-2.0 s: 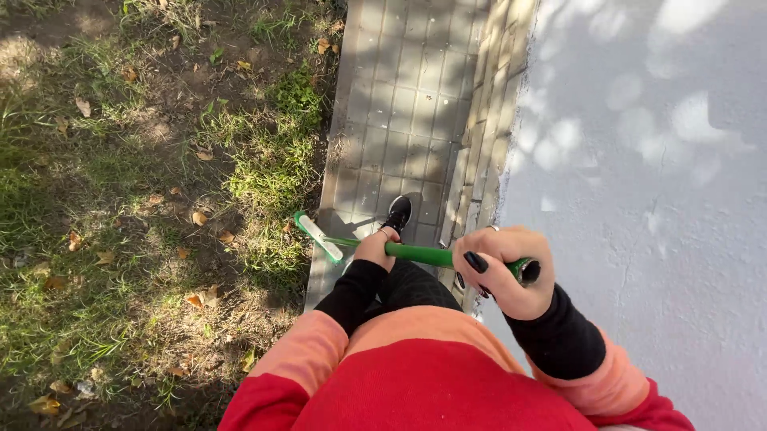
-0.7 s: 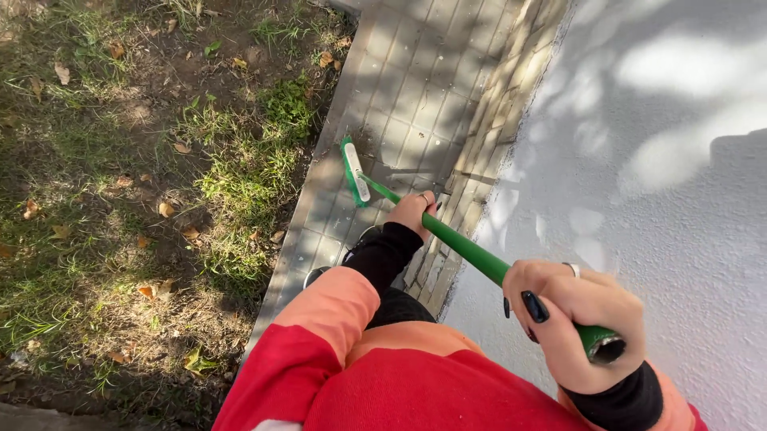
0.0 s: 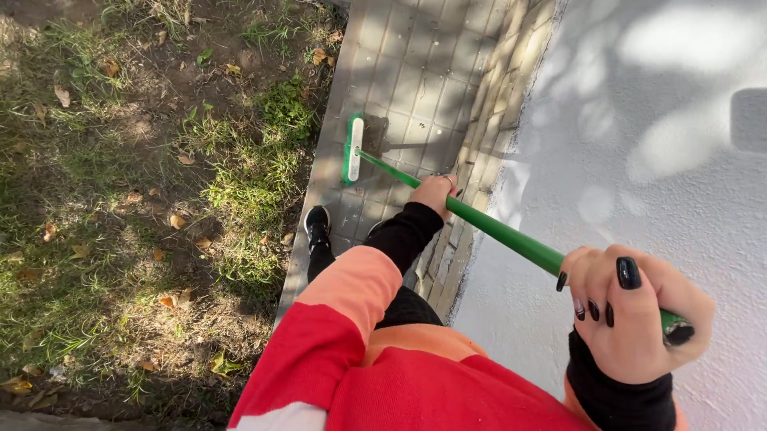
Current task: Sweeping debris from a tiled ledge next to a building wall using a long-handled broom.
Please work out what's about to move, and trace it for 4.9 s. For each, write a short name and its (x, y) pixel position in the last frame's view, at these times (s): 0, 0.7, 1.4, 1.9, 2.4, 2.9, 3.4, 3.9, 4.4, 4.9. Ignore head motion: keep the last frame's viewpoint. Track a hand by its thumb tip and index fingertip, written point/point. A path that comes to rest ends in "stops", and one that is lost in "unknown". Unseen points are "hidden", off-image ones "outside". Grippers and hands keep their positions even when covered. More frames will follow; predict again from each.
green long-handled broom: (461, 210) (458, 275) (461, 248) (460, 327) (495, 297) (482, 300) (436, 255) (430, 186) (392, 198) (382, 135)
left hand: (455, 189)/(448, 193) (442, 286)/(448, 277) (441, 249)/(462, 237) (437, 322)/(447, 314) (461, 285)/(480, 274) (458, 272)/(458, 267) (421, 244)/(424, 241) (422, 183)/(422, 181) (394, 206)/(394, 200) (395, 147)/(394, 144)
right hand: (637, 266)/(608, 297) (569, 430)/outside (547, 425)/outside outside outside outside (490, 396)/(506, 397) (468, 325)/(479, 330) (430, 286)/(456, 304) (383, 251)/(398, 244)

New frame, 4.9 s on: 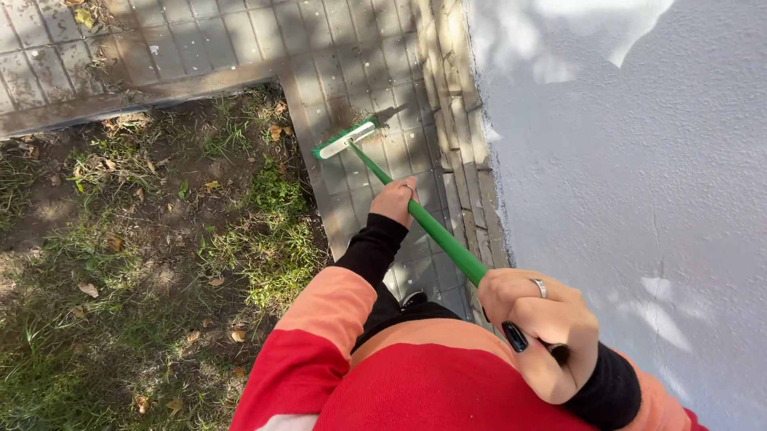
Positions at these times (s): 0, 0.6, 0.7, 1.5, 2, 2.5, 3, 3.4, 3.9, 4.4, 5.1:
green long-handled broom: (419, 213) (386, 201) (380, 186) (485, 192) (501, 122) (555, 101) (548, 86) outside outside outside outside
left hand: (413, 197)/(411, 195) (382, 183)/(384, 175) (375, 159)/(374, 159) (466, 189)/(456, 181) (471, 126)/(461, 132) (519, 119)/(508, 124) (523, 124)/(516, 126) (492, 52)/(484, 57) (453, 62)/(454, 57) (427, 37)/(425, 31) (385, 8)/(384, 4)
right hand: (527, 348)/(534, 338) (460, 303)/(464, 296) (442, 296)/(452, 291) (670, 281)/(698, 295) (680, 133)/(710, 132) outside outside outside outside outside outside

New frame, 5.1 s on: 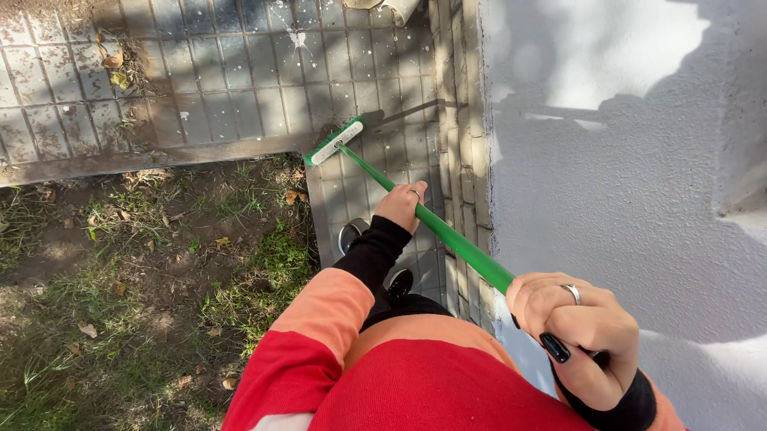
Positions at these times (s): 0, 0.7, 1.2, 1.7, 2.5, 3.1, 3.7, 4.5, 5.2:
green long-handled broom: (428, 217) (393, 199) (487, 237) (496, 182) (542, 146) (477, 98) (424, 51) (364, 28) (346, 25)
left hand: (420, 201)/(420, 197) (389, 179)/(390, 176) (476, 228)/(479, 223) (469, 180)/(474, 167) (509, 152)/(508, 125) (449, 111)/(447, 91) (422, 80)/(419, 66) (376, 70)/(376, 54) (348, 65)/(342, 45)
right hand: (550, 340)/(568, 351) (504, 337)/(519, 325) (622, 344)/(633, 351) (670, 259)/(690, 258) (709, 186)/(720, 168) (725, 97)/(747, 99) outside outside outside

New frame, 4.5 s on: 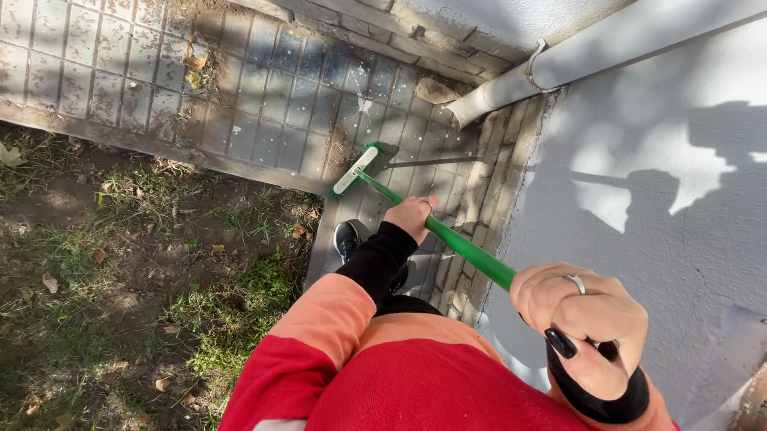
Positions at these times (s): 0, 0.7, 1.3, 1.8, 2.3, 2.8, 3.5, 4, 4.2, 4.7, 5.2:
green long-handled broom: (439, 229) (426, 225) (501, 256) (471, 239) (515, 267) (608, 223) (632, 119) (571, 157) (586, 170) (529, 182) (507, 196)
left hand: (428, 215)/(433, 202) (408, 208)/(410, 192) (493, 247)/(497, 235) (458, 232)/(456, 218) (503, 256)/(492, 252) (576, 218)/(562, 213) (574, 135)/(564, 123) (540, 155)/(529, 158) (547, 168)/(537, 168) (514, 178)/(502, 183) (495, 196)/(488, 197)
right hand: (563, 343)/(585, 343) (602, 374)/(615, 370) (576, 358)/(596, 345) (619, 364)/(639, 372) outside outside (683, 92)/(685, 100) (715, 190)/(730, 174) outside (697, 240)/(714, 236) (729, 297)/(755, 287)

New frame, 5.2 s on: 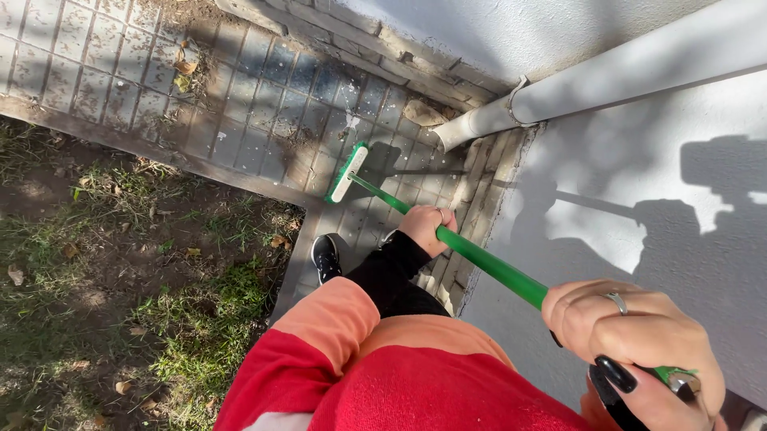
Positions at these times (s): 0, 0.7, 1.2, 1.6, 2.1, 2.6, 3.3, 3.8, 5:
green long-handled broom: (451, 238) (357, 236) (378, 274) (351, 248) (381, 237) (369, 144) (407, 101) (293, 89) (128, 3)
left hand: (453, 230)/(447, 231) (370, 225)/(364, 223) (401, 259)/(396, 256) (374, 236)/(371, 235) (398, 234)/(395, 230) (365, 150)/(363, 152) (415, 125)/(413, 123) (324, 96)/(321, 99) (212, 34)/(210, 55)
right hand: (615, 381)/(643, 371) (433, 358)/(443, 350) outside/(435, 420) (391, 382)/(411, 383) (488, 394)/(500, 394) (486, 188)/(479, 183) (508, 32)/(529, 38) (384, 64)/(399, 65) outside

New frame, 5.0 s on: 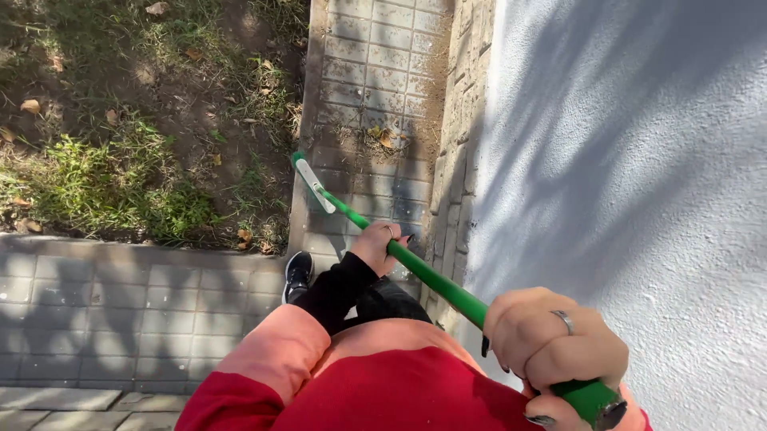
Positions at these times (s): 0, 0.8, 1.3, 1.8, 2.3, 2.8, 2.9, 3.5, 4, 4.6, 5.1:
green long-handled broom: (404, 256) (385, 291) (413, 228) (400, 225) (423, 184) (402, 122) (397, 100) (333, 53) (331, 48) (340, 9) (352, 25)
left hand: (407, 241)/(391, 242) (382, 278)/(379, 284) (424, 200)/(418, 213) (408, 209)/(405, 218) (428, 171)/(423, 185) (413, 126)/(407, 134) (413, 112)/(402, 119) (366, 92)/(356, 101) (369, 96)/(358, 107) (376, 58)/(367, 63) (369, 70)/(361, 73)
right hand: (539, 407)/(536, 385) (469, 306)/(476, 307) (520, 334)/(559, 326) (491, 266)/(504, 265) (549, 202)/(570, 210) (458, 148)/(477, 142) (451, 123)/(473, 110) outside outside outside outside

